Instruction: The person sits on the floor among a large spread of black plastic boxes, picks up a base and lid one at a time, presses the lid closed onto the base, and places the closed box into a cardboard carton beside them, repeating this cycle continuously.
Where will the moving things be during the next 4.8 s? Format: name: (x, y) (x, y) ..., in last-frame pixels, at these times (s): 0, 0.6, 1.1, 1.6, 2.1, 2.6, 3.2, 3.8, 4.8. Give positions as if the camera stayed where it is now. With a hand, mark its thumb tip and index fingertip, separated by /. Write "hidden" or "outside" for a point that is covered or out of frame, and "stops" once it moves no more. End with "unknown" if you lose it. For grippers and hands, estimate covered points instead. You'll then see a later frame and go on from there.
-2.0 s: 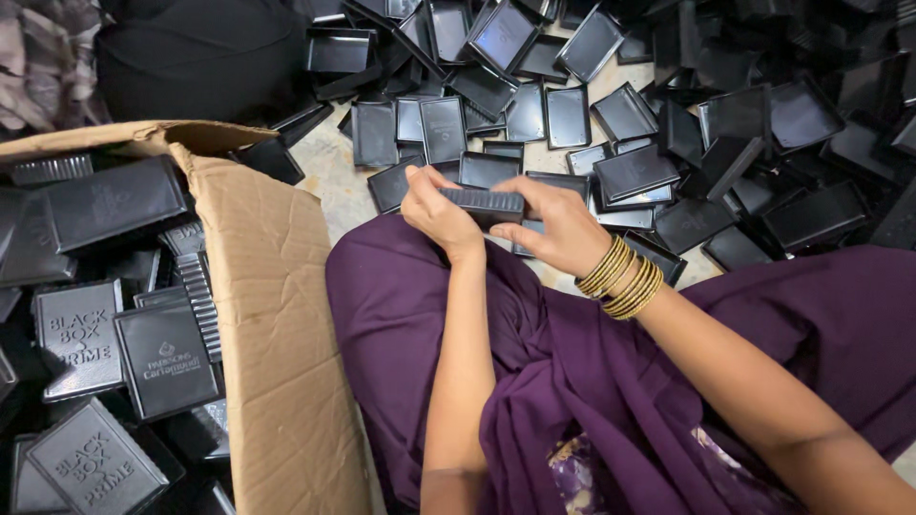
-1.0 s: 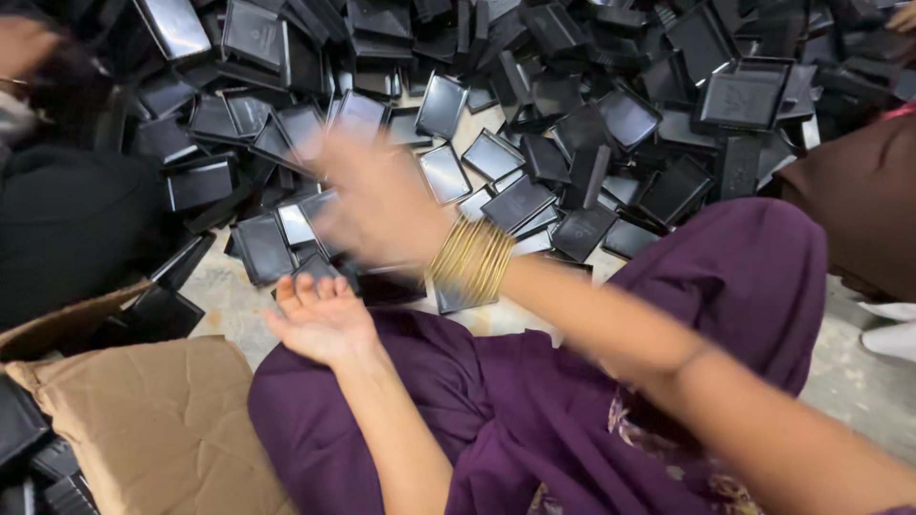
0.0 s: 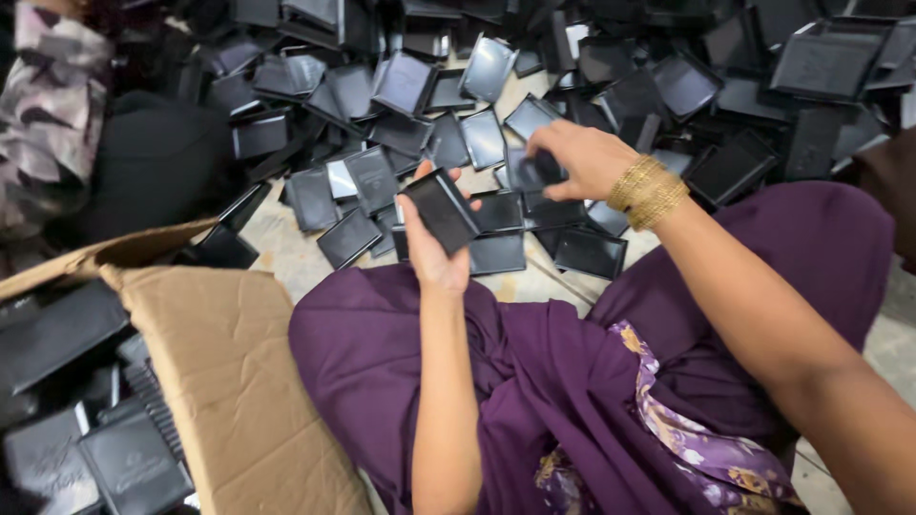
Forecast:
black plastic box base: (441, 212) (463, 203) (462, 206) (461, 239) outside hidden hidden hidden hidden
black plastic box lid: (535, 169) (472, 197) (471, 197) (462, 229) outside hidden hidden hidden hidden
black plastic box base: hidden hidden hidden hidden hidden hidden hidden (432, 181) (451, 204)
left hand: (401, 197)/(426, 163) (434, 194)/(450, 160) (421, 201)/(436, 163) (372, 199)/(419, 219) (329, 225)/(360, 193) (370, 207)/(386, 200) (386, 202)/(402, 199) (420, 182)/(399, 151) unknown
right hand: (542, 197)/(527, 152) (473, 236)/(468, 164) (473, 234)/(474, 166) (478, 251)/(471, 219) (242, 469)/(222, 428) (496, 109)/(484, 73) outside (521, 189)/(504, 163) (456, 232)/(448, 163)

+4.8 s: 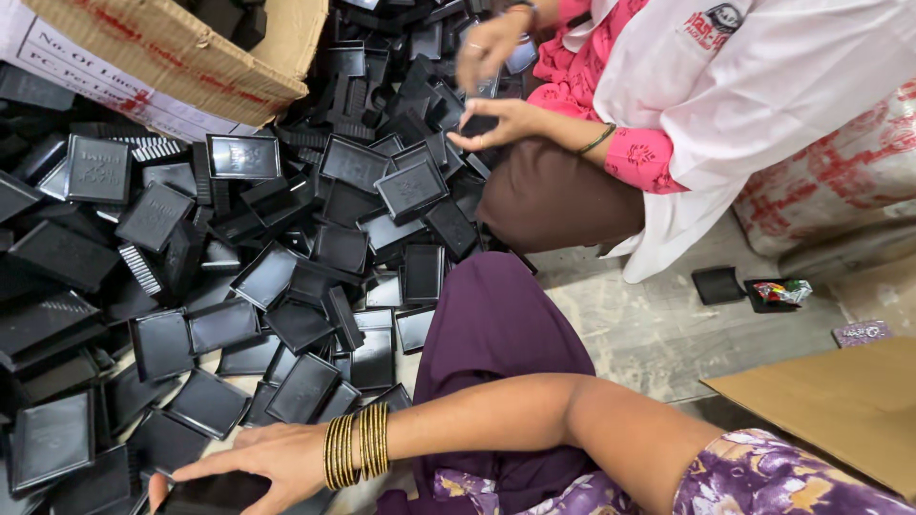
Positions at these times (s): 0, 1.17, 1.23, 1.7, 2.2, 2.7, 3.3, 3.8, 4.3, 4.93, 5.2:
black plastic box base: hidden hidden hidden hidden hidden hidden (208, 499) (233, 466) (229, 474) (216, 487) (218, 484)
black plastic box lid: hidden hidden hidden hidden hidden hidden (289, 309) (250, 409) (228, 435) (218, 468) (220, 472)
right hand: outside/(176, 469) outside/(218, 483) outside/(217, 485) outside (177, 433)/(124, 431) unknown

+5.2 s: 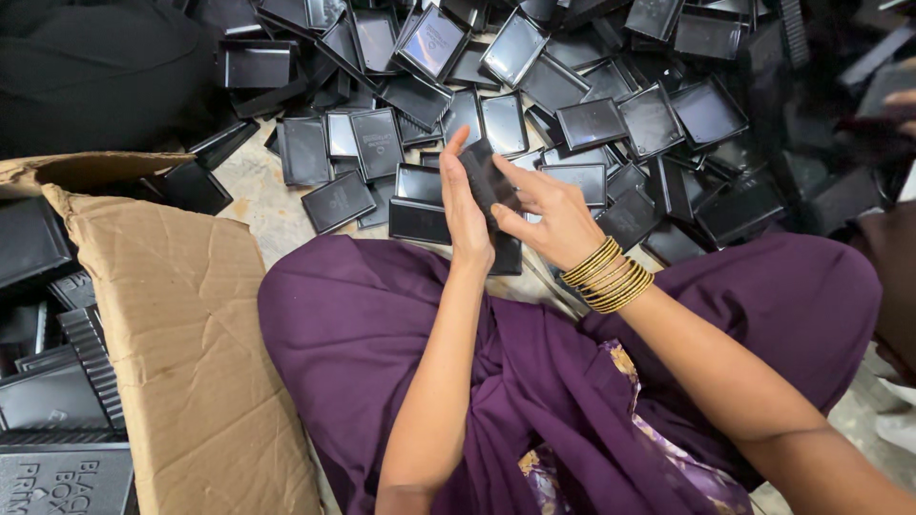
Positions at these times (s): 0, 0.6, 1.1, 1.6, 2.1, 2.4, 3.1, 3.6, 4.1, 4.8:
black plastic box base: (481, 183) (464, 208) (228, 240) hidden hidden hidden hidden hidden hidden hidden
black plastic box lid: (490, 177) (467, 196) (218, 234) hidden hidden hidden hidden hidden hidden hidden
black plastic box base: hidden hidden hidden hidden hidden (561, 125) (508, 154) (477, 163) (469, 188) (468, 191)
black plastic box lid: hidden hidden hidden hidden hidden hidden (522, 142) (493, 158) (477, 184) (471, 178)
left hand: (443, 161)/(464, 130) (403, 168)/(433, 178) (346, 177)/(365, 139) (390, 178)/(408, 165) (401, 165)/(416, 163) (444, 160)/(455, 166) (454, 157)/(485, 142) (445, 154)/(453, 132) (449, 165)/(459, 136) (454, 156)/(445, 173)
right hand: (499, 214)/(500, 154) (489, 238)/(496, 198) (292, 284)/(260, 213) outside (554, 155)/(533, 120) (571, 147)/(570, 107) (517, 174)/(519, 99) (491, 198)/(506, 136) (466, 211)/(479, 138) (493, 204)/(500, 171)

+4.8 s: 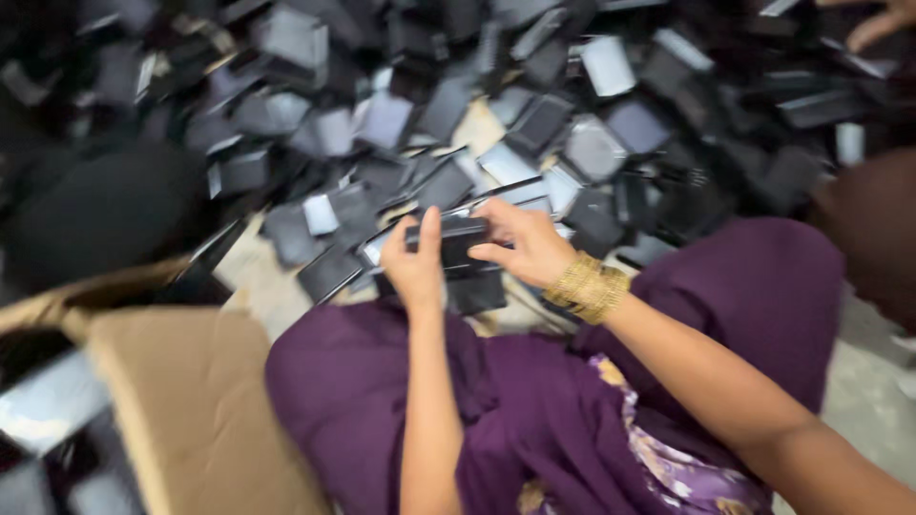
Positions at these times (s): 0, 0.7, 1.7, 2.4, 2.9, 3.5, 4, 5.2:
black plastic box base: (448, 245) outside hidden hidden hidden hidden hidden hidden
black plastic box lid: (448, 232) outside hidden hidden hidden hidden hidden hidden
black plastic box base: hidden hidden (391, 237) (413, 241) (416, 232) (430, 241) (427, 241) (27, 469)
black plastic box lid: hidden hidden hidden (503, 151) (438, 206) (439, 232) (435, 234) (13, 466)
left hand: (429, 215)/(425, 232) (334, 260)/(368, 226) (350, 236)/(369, 205) (396, 219)/(396, 202) (433, 219)/(411, 195) (389, 222)/(413, 188) (387, 224)/(408, 191) (329, 254)/(350, 220)
right hand: (472, 253)/(473, 220) (256, 462)/(230, 399) (486, 185)/(502, 176) (503, 170)/(508, 166) (455, 237)/(465, 202) (441, 265)/(434, 195) (440, 266)/(432, 195) (78, 489)/outside

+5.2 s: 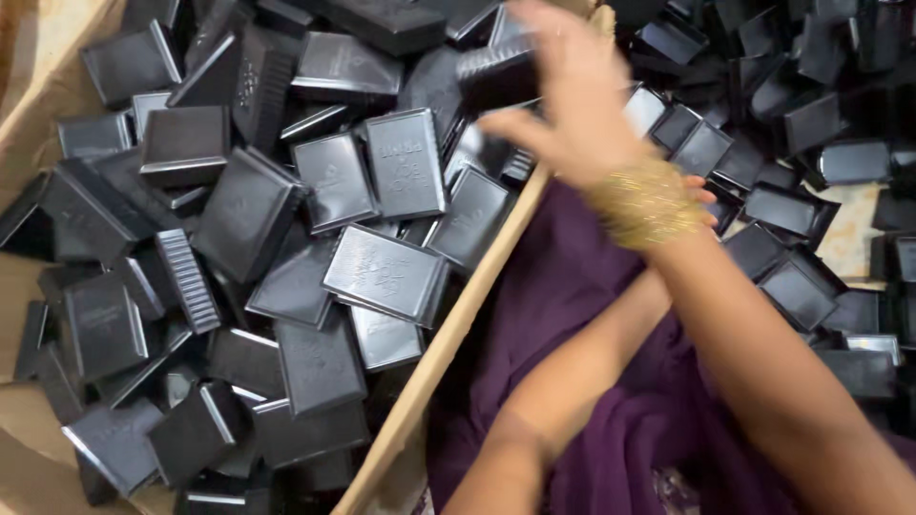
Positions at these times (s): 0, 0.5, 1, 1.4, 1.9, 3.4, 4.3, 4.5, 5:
black plastic box base: hidden hidden hidden (848, 218) (732, 229) (752, 259) hidden hidden hidden
black plastic box lid: hidden hidden hidden hidden (854, 249) (762, 252) hidden hidden hidden
left hand: (660, 164)/(701, 161) (710, 194)/(730, 199) (668, 203)/(685, 210) (736, 206)/(754, 223) (723, 189)/(753, 191) (743, 189)/(736, 224) (638, 171)/(665, 179) (655, 172)/(670, 179) (673, 183)/(682, 192)
right hand: (491, 123)/(517, 20) (291, 306)/(268, 217) (797, 235)/(814, 215) (820, 256)/(832, 250) (868, 256)/(910, 231) (756, 284)/(789, 253) (563, 256)/(544, 218) (721, 227)/(720, 199) outside

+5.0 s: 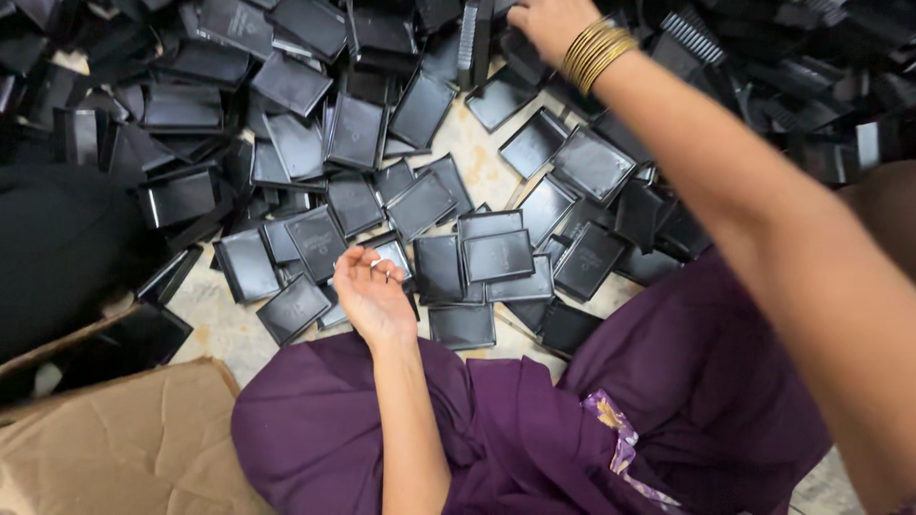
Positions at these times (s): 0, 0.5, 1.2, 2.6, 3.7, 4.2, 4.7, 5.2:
black plastic box lid: hidden hidden hidden hidden hidden (410, 222) (432, 241) (415, 261)
left hand: (342, 261)/(359, 255) (385, 238)/(413, 204) (395, 245)/(403, 206) (268, 325)/(298, 284) (367, 242)/(400, 210) (388, 232)/(392, 208) (373, 244)/(400, 203) (346, 261)/(357, 221)
right hand: (514, 29)/(505, 18) (461, 224)/(464, 189) (449, 266)/(444, 190) outside (557, 90)/(530, 61) (437, 281)/(438, 239) (438, 286)/(437, 213) (427, 300)/(416, 225)

